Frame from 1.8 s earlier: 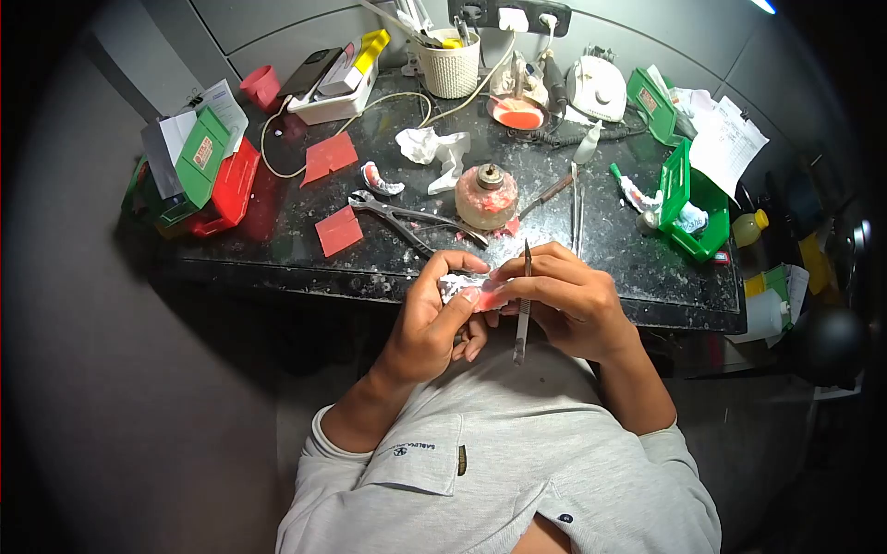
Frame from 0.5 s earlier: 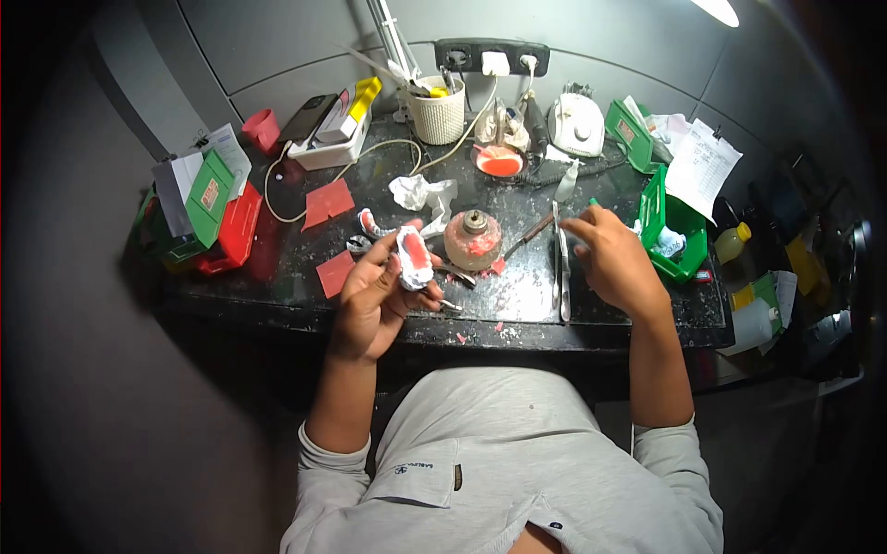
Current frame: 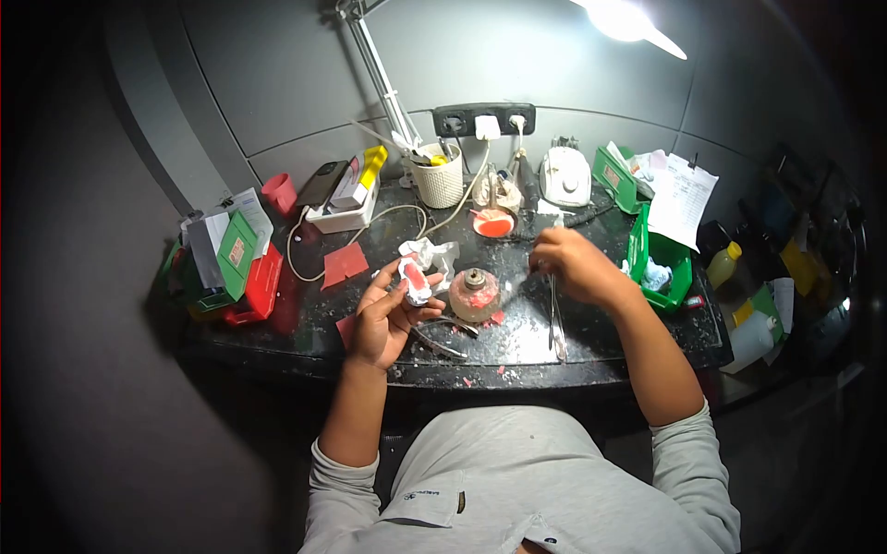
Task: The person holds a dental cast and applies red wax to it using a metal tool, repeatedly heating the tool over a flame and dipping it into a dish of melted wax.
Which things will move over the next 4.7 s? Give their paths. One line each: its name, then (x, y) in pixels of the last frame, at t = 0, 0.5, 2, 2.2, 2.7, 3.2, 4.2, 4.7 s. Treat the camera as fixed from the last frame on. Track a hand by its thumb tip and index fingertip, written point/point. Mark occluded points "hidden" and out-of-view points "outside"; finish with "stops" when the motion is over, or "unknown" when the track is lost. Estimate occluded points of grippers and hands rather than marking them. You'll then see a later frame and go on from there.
white dental cast with red wax: (414, 281) (430, 301) (427, 234) (426, 232) (431, 246) (432, 245) (450, 300) (459, 292)
wooden-handled wax knife: (524, 281) (599, 247) (558, 200) (563, 199) (557, 213) (558, 215) (555, 226) (553, 227)
left hand: (398, 276)/(412, 251) (412, 294)/(432, 275) (403, 217)/(430, 208) (414, 238)/(427, 210) (437, 266)/(430, 223) (439, 265)/(433, 221) (443, 325)/(463, 288) (455, 316)/(468, 272)
right hand: (552, 267)/(536, 262) (597, 215)/(578, 199) (570, 205)/(564, 197) (566, 211)/(563, 198) (559, 219)/(554, 207) (559, 219)/(556, 207) (574, 217)/(558, 218) (574, 217)/(558, 218)

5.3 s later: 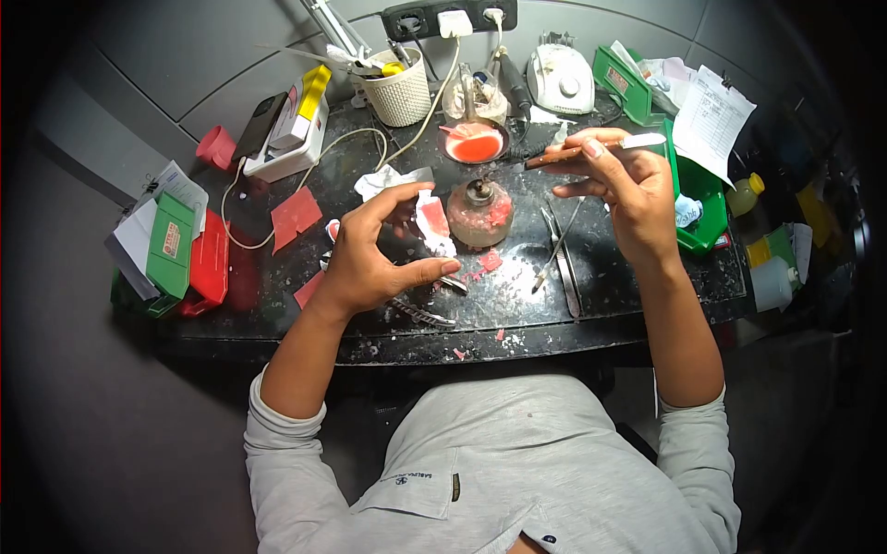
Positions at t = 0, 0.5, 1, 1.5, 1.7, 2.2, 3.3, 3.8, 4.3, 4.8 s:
white dental cast with red wax: (434, 223) (438, 228) (442, 227) (449, 233) (449, 233) (451, 234) (439, 208) (429, 210) (435, 219) (441, 223)
wooden-handled wax knife: (572, 155) (577, 154) (563, 167) (544, 179) (544, 179) (537, 186) (573, 152) (573, 152) (559, 167) (527, 196)
left hand: (450, 266)/(429, 187) (458, 271)/(433, 191) (465, 263)/(433, 186) (473, 271)/(440, 191) (473, 271)/(440, 191) (472, 272)/(440, 192) (443, 251)/(421, 162) (403, 218)/(431, 170) (408, 230)/(439, 180) (416, 234)/(446, 181)
right hand: (593, 138)/(569, 139) (594, 142)/(570, 137) (573, 153)/(554, 153) (544, 171)/(527, 165) (546, 167)/(530, 163) (539, 177)/(524, 167) (590, 140)/(579, 135) (591, 141)/(579, 134) (575, 154)/(562, 149) (548, 185)/(533, 173)

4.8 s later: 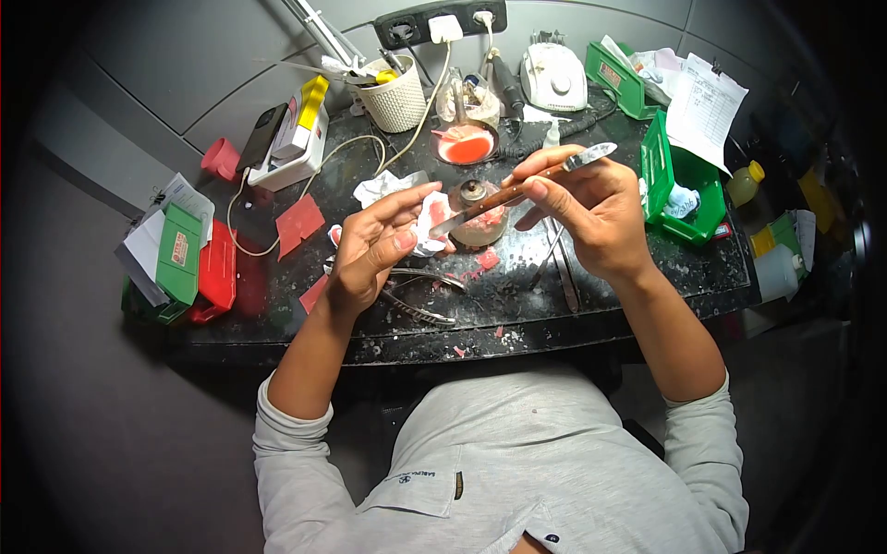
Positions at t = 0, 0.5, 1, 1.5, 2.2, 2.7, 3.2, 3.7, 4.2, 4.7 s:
wooden-handled wax knife: (513, 193) (511, 195) (517, 196) (519, 207) (541, 183) (565, 142) (562, 158) (560, 162) (566, 148) (540, 172)
left hand: (409, 234)/(438, 183) (418, 236)/(438, 185) (438, 251)/(440, 181) (458, 273)/(441, 182) stops
right hand: (532, 180)/(518, 170) (524, 190)/(514, 175) (526, 195)/(519, 179) (519, 215)/(516, 201) (544, 180)/(542, 175) (568, 141)/(567, 127) (565, 152)/(563, 147) (562, 155)/(561, 148) (577, 141)/(574, 127) (556, 167)/(549, 158)

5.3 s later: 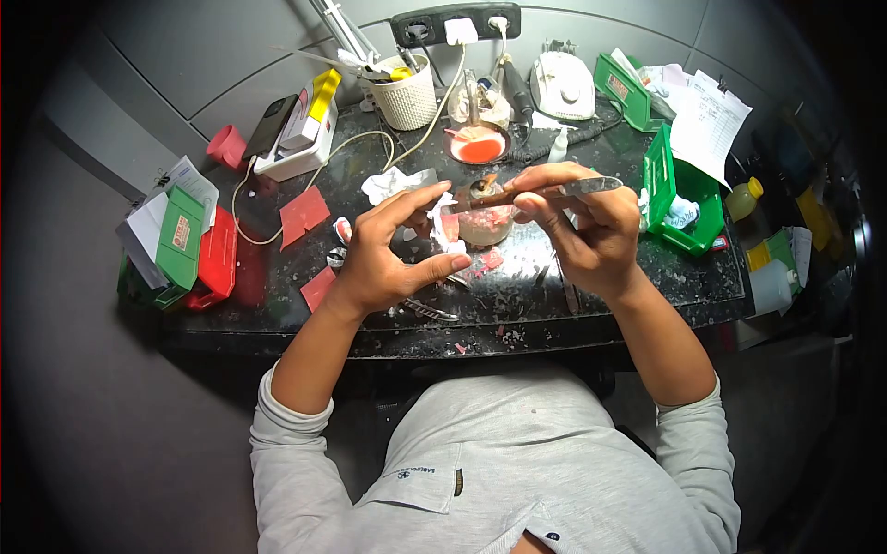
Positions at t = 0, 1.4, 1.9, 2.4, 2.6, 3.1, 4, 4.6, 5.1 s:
white dental cast with red wax: (446, 223) (449, 219) (449, 223) (449, 226) (444, 215) (433, 201) (433, 204) (440, 210) (441, 209)
wooden-handled wax knife: (524, 197) (523, 204) (529, 202) (524, 204) (571, 165) (567, 163) (566, 166) (537, 190) (535, 195)
left hand: (463, 263)/(447, 183) (463, 262)/(443, 175) (457, 258)/(441, 182) (462, 262)/(447, 189) (456, 251)/(436, 174) (418, 235)/(422, 158) (413, 227)/(426, 164) (421, 234)/(433, 169) (427, 233)/(431, 169)
right hand: (523, 201)/(522, 188) (523, 205)/(522, 192) (526, 205)/(523, 192) (521, 204)/(525, 198) (576, 157)/(573, 150) (571, 155)/(569, 152) (572, 159)/(568, 153) (551, 184)/(538, 172) (546, 192)/(538, 181)

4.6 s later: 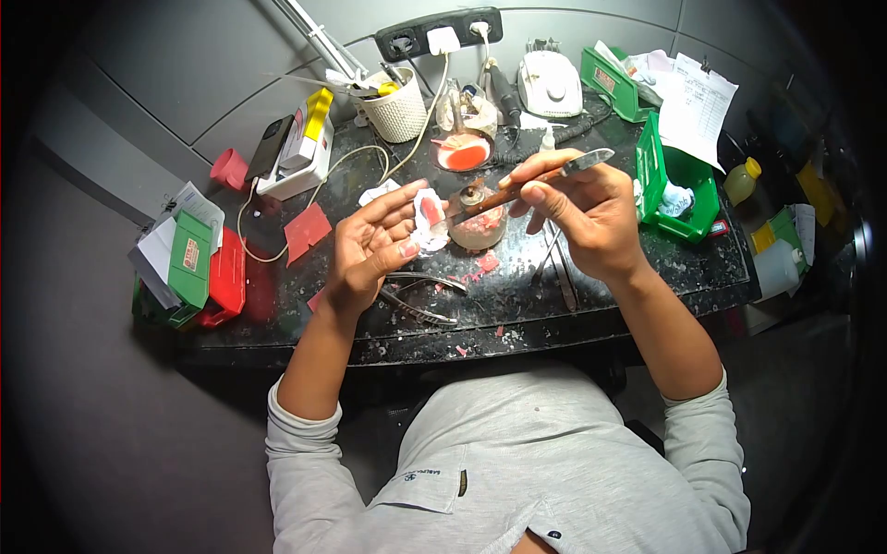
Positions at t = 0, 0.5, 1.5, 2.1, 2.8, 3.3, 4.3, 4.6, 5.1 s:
white dental cast with red wax: (430, 219) (431, 218) (431, 214) (428, 215) (425, 213) (429, 219) (399, 223) (398, 222) (390, 214)
wooden-handled wax knife: (516, 191) (515, 197) (511, 214) (553, 162) stops
left hand: (411, 243)/(422, 180) (417, 242)/(419, 180) (430, 242)/(417, 176) (414, 239)/(417, 173) (417, 235)/(413, 172) (420, 241)/(421, 176) (343, 186)/(422, 183) (341, 184)/(421, 183) (336, 177)/(412, 181)
right hand: (529, 184)/(516, 174) (524, 192)/(518, 183) (514, 217)/(512, 203) (560, 153)/(556, 149) (556, 155)/(553, 150) stops

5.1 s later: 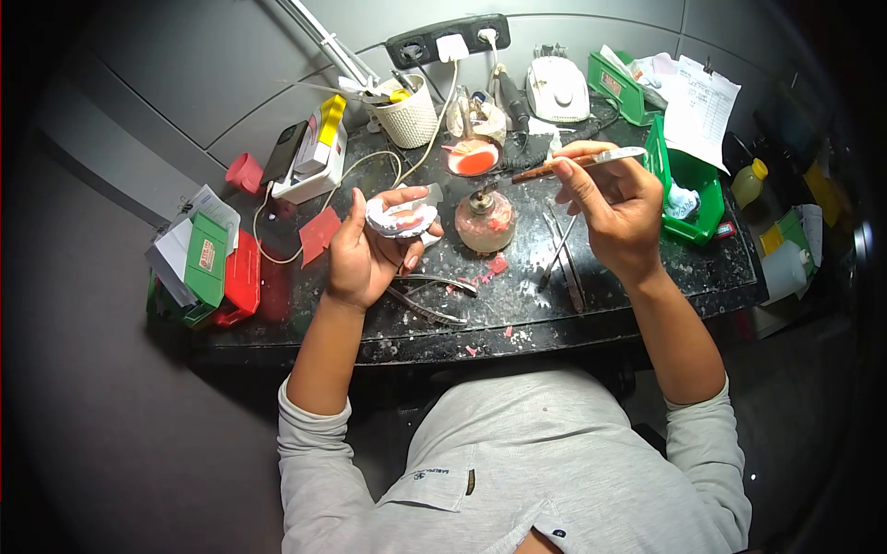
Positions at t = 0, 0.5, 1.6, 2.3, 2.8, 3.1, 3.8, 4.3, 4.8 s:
white dental cast with red wax: (402, 217) (425, 215) (445, 231) (440, 225) (408, 214) (412, 214) (444, 268) (448, 297) (454, 295)
wooden-handled wax knife: (557, 169) (556, 168) (511, 203) (539, 175) (519, 232) stops
flat steel scalpel: (568, 259) (568, 259) (568, 259) (568, 259) (568, 259) (568, 259) (568, 259) (558, 225) (560, 218)
thin metal wax carver: (563, 242) (563, 242) (563, 242) (563, 242) (550, 229) (561, 240) (557, 229) (565, 232) (587, 233)
left hand: (350, 182)/(423, 186) (399, 213)/(422, 177) (464, 271)/(448, 192) (460, 263)/(440, 184) (426, 235)/(397, 180) (433, 233)/(416, 179) (416, 272)/(424, 229) (417, 289)/(431, 233) (417, 292)/(442, 242)
right hand: (558, 162)/(558, 158) (558, 162)/(555, 158) (512, 205)/(509, 194) (554, 160)/(550, 164) (550, 241)/(566, 232) (575, 258)/(588, 256) (583, 257)/(582, 255) (579, 256)/(580, 256) (584, 226)/(591, 221)

